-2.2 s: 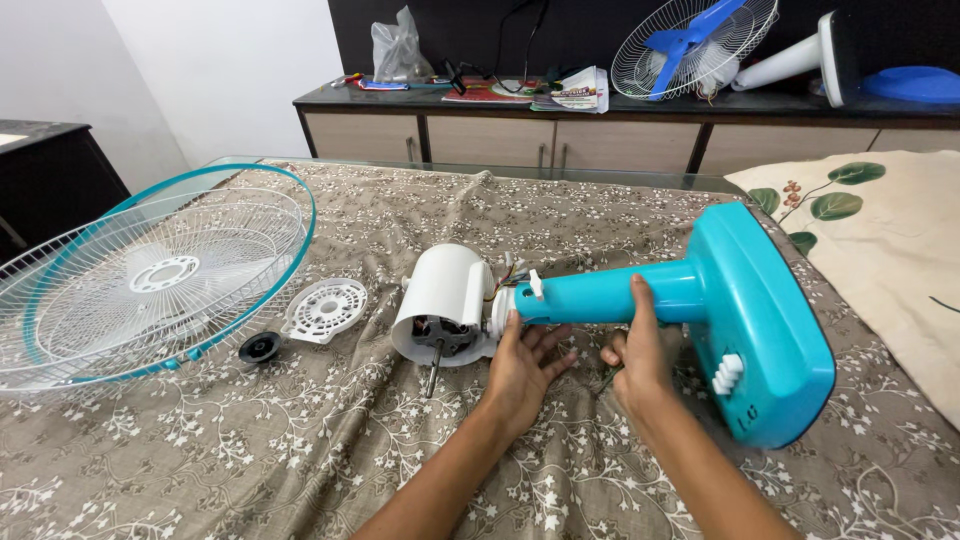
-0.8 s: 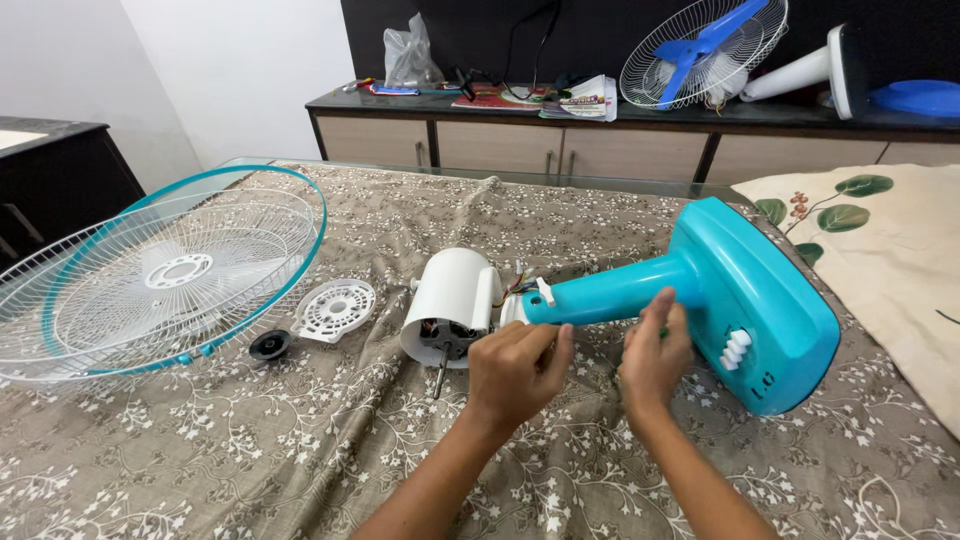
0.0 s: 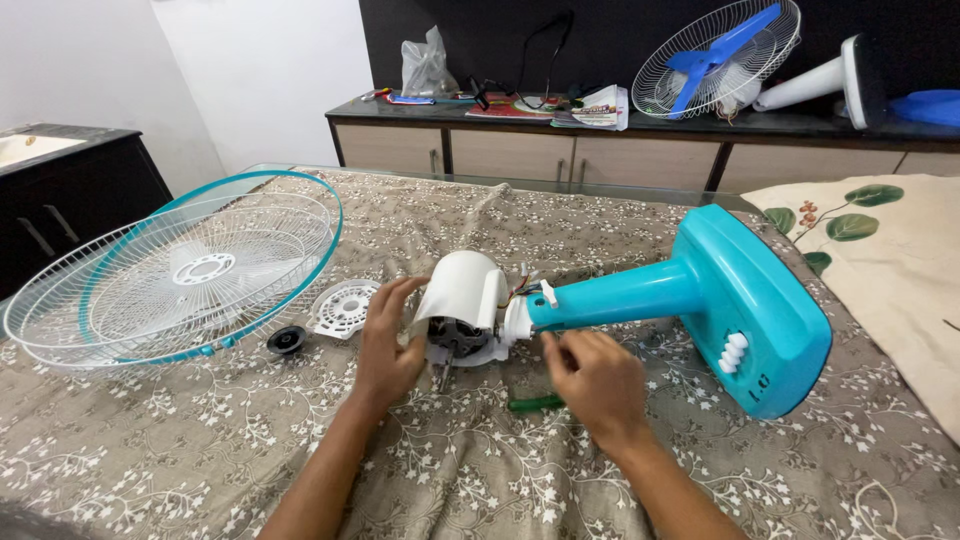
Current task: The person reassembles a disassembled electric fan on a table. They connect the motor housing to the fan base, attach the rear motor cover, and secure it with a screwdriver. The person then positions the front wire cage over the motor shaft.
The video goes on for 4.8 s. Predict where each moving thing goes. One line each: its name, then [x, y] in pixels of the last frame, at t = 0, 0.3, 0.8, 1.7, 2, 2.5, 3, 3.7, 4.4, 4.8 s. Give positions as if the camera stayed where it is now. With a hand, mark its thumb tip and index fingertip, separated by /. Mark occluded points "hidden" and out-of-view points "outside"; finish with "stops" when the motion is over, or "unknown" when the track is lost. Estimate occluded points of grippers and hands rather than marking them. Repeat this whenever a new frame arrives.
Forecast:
teal fan body with white motor housing: [622, 297] [631, 300] [628, 297] [662, 307] [660, 305] [662, 296] [667, 328] [676, 334] [709, 341] [711, 345]
left hand: [420, 322]/[428, 280] [432, 353]/[445, 282] [421, 319]/[425, 282] [433, 297]/[433, 297] [439, 275]/[450, 272] [482, 318]/[451, 265] [516, 333]/[466, 258] [518, 340]/[471, 262] [546, 357]/[501, 262] [524, 332]/[491, 266]
right hand: [545, 341]/[565, 361] [604, 317]/[607, 338] [611, 322]/[626, 298] [651, 314]/[646, 299] [644, 305]/[648, 309] [646, 289]/[643, 304] [651, 289]/[664, 318] [666, 299]/[672, 327] [706, 305]/[710, 337] [713, 333]/[644, 348]

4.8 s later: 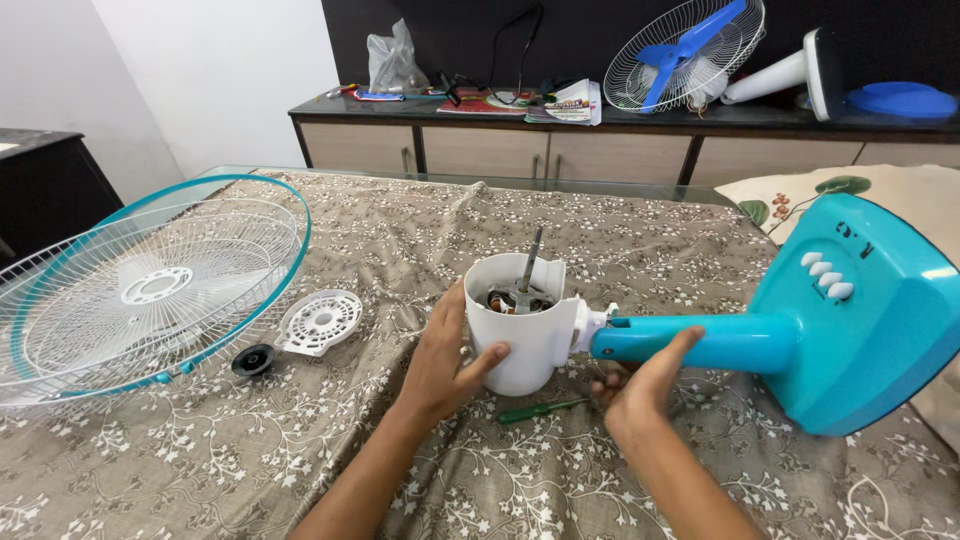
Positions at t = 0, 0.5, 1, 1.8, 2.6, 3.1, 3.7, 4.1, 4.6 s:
white perforated motor cover: [321, 320] [321, 320] [321, 320] [319, 280] [443, 300] [516, 342] [531, 326] [500, 239] [529, 210]
left hand: [511, 342]/[471, 271] [472, 327]/[472, 293] [387, 313]/[385, 295] [324, 295]/[320, 283] [391, 335]/[391, 316] [466, 347]/[461, 341] [488, 352]/[474, 364] [456, 338]/[458, 343] [481, 219]/[480, 213]
right hand: [703, 331]/[632, 347] [615, 339]/[610, 354] [532, 348]/[538, 368] [484, 397]/[501, 405] [496, 378]/[498, 353] [538, 364]/[534, 349] [551, 349]/[564, 331] [540, 240]/[538, 214] [569, 206]/[569, 196]

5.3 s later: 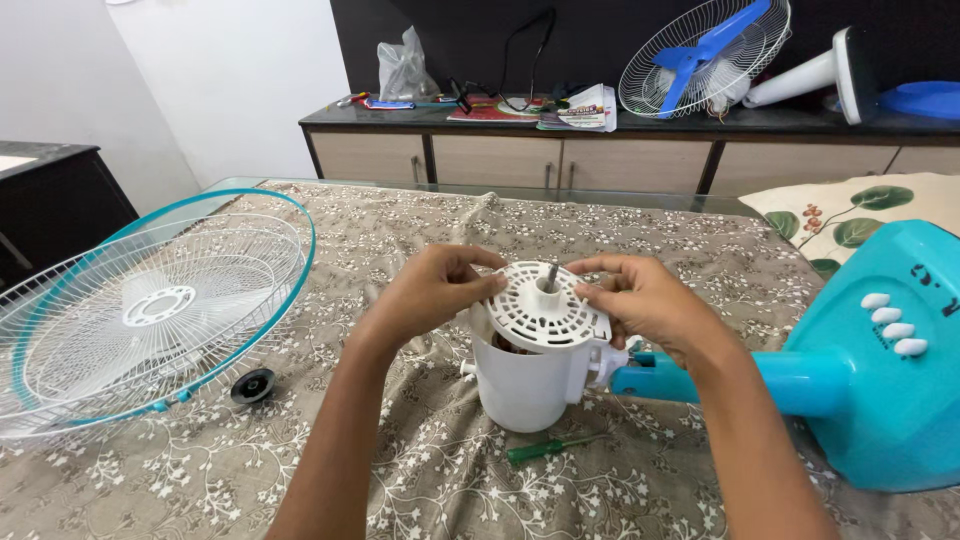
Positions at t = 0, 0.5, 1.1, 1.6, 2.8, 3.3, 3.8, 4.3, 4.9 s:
left hand: [502, 287]/[502, 269] [498, 291]/[479, 266] [497, 297]/[497, 283] [494, 290]/[500, 281] [492, 291]/[493, 293] [497, 284]/[496, 298] [499, 283]/[493, 294] [500, 287]/[501, 296] [497, 292]/[493, 287]
right hand: [576, 290]/[565, 274] [570, 349]/[564, 278] [572, 370]/[547, 256] [577, 365]/[546, 254] [571, 367]/[548, 274] [569, 369]/[550, 273] [567, 369]/[549, 278] [586, 374]/[552, 276] [575, 365]/[558, 295]

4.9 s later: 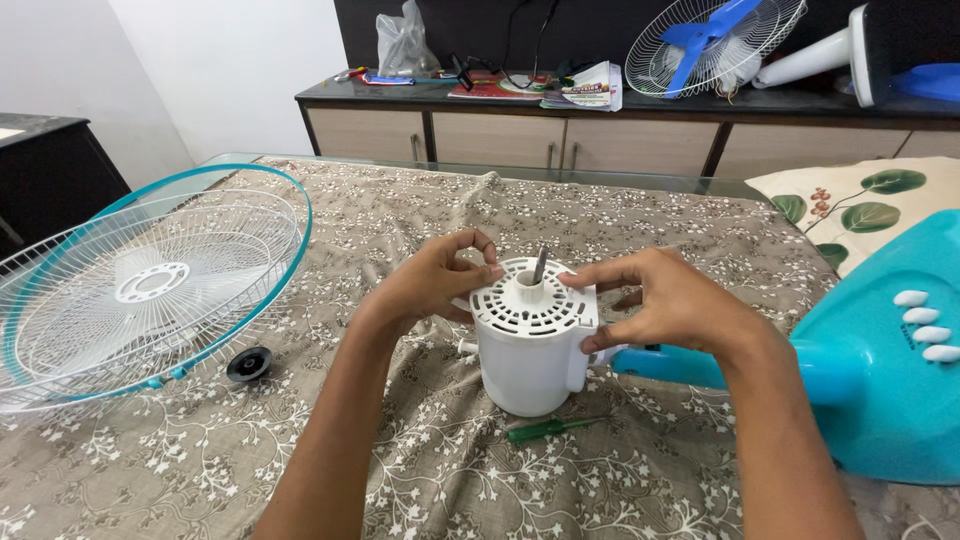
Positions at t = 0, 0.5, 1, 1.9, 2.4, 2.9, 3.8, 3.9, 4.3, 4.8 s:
left hand: [499, 276]/[495, 270] [499, 273]/[503, 272] [495, 270]/[498, 269] [491, 299]/[506, 247] [507, 270]/[527, 285] [508, 273]/[525, 289] [511, 276]/[529, 297] [511, 279]/[529, 297] [525, 286]/[536, 298] [511, 281]/[538, 294]
right hand: [580, 353]/[563, 280] [563, 347]/[573, 291] [479, 354]/[495, 318] [473, 343]/[488, 330] [476, 349]/[492, 317] [479, 352]/[494, 320] [474, 365]/[499, 336] [470, 368]/[499, 335] [605, 272]/[620, 294] [590, 289]/[578, 299]

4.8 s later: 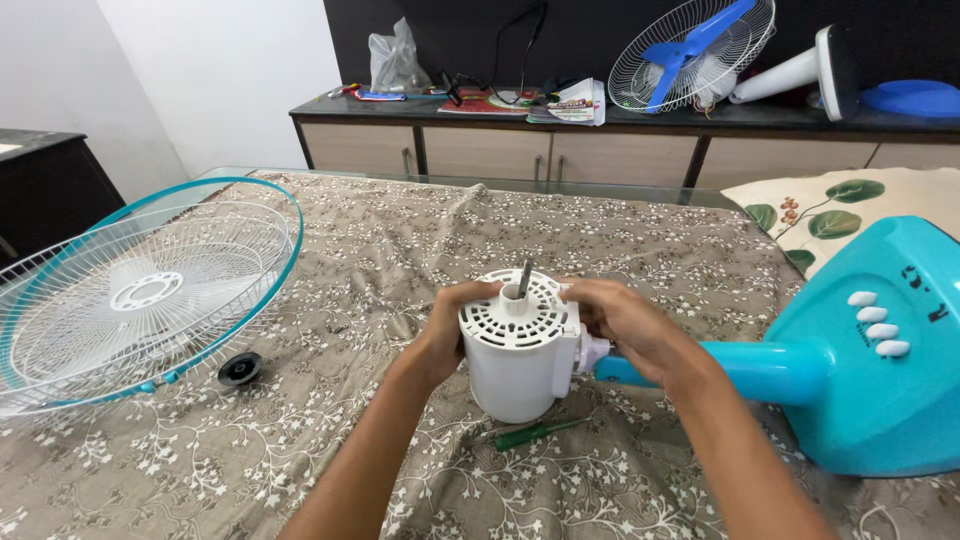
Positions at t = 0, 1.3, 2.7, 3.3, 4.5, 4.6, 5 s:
left hand: [489, 285]/[516, 298] [495, 285]/[513, 300] [490, 288]/[510, 300] [493, 289]/[517, 303] [550, 386]/[538, 343] [551, 383]/[536, 344] [542, 381]/[510, 324]
right hand: [563, 292]/[553, 302] [569, 287]/[558, 293] [566, 291]/[549, 303] [586, 285]/[556, 284] [538, 370]/[570, 333] [541, 366]/[570, 334] [539, 372]/[576, 324]

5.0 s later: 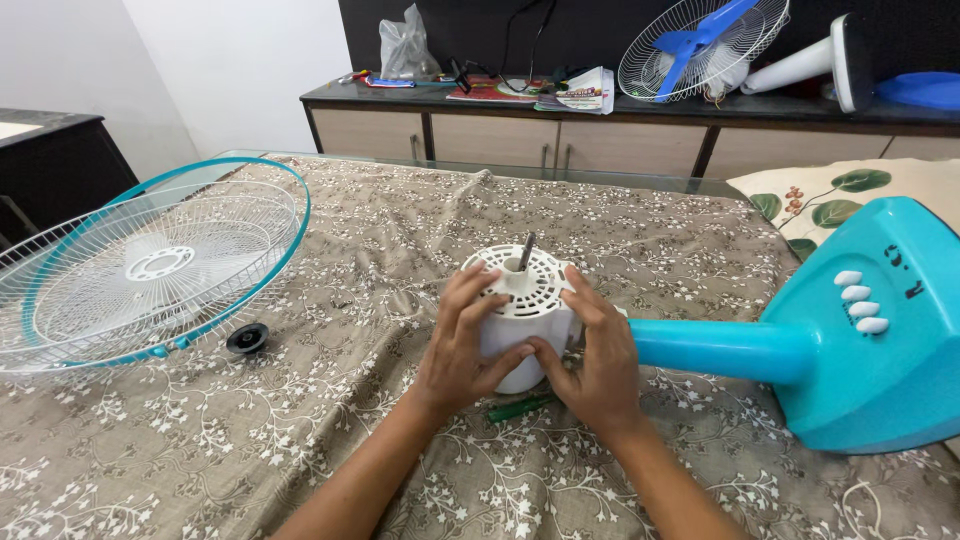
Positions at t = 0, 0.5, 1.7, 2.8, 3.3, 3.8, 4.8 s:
green-handled screwdriver: [528, 405] [528, 405] [528, 405] [528, 405] [494, 403] [581, 251] [600, 205]
left hand: [535, 348]/[506, 292] [531, 361]/[484, 265] [531, 364]/[484, 267] [492, 319]/[478, 265] [485, 319]/[470, 264] [487, 316]/[471, 262] [570, 230]/[545, 224]
right hand: [532, 338]/[569, 293] [532, 312]/[585, 256] [528, 333]/[558, 258] [558, 409]/[532, 411] [508, 423]/[521, 406] [570, 267]/[580, 250] [596, 206]/[604, 181]

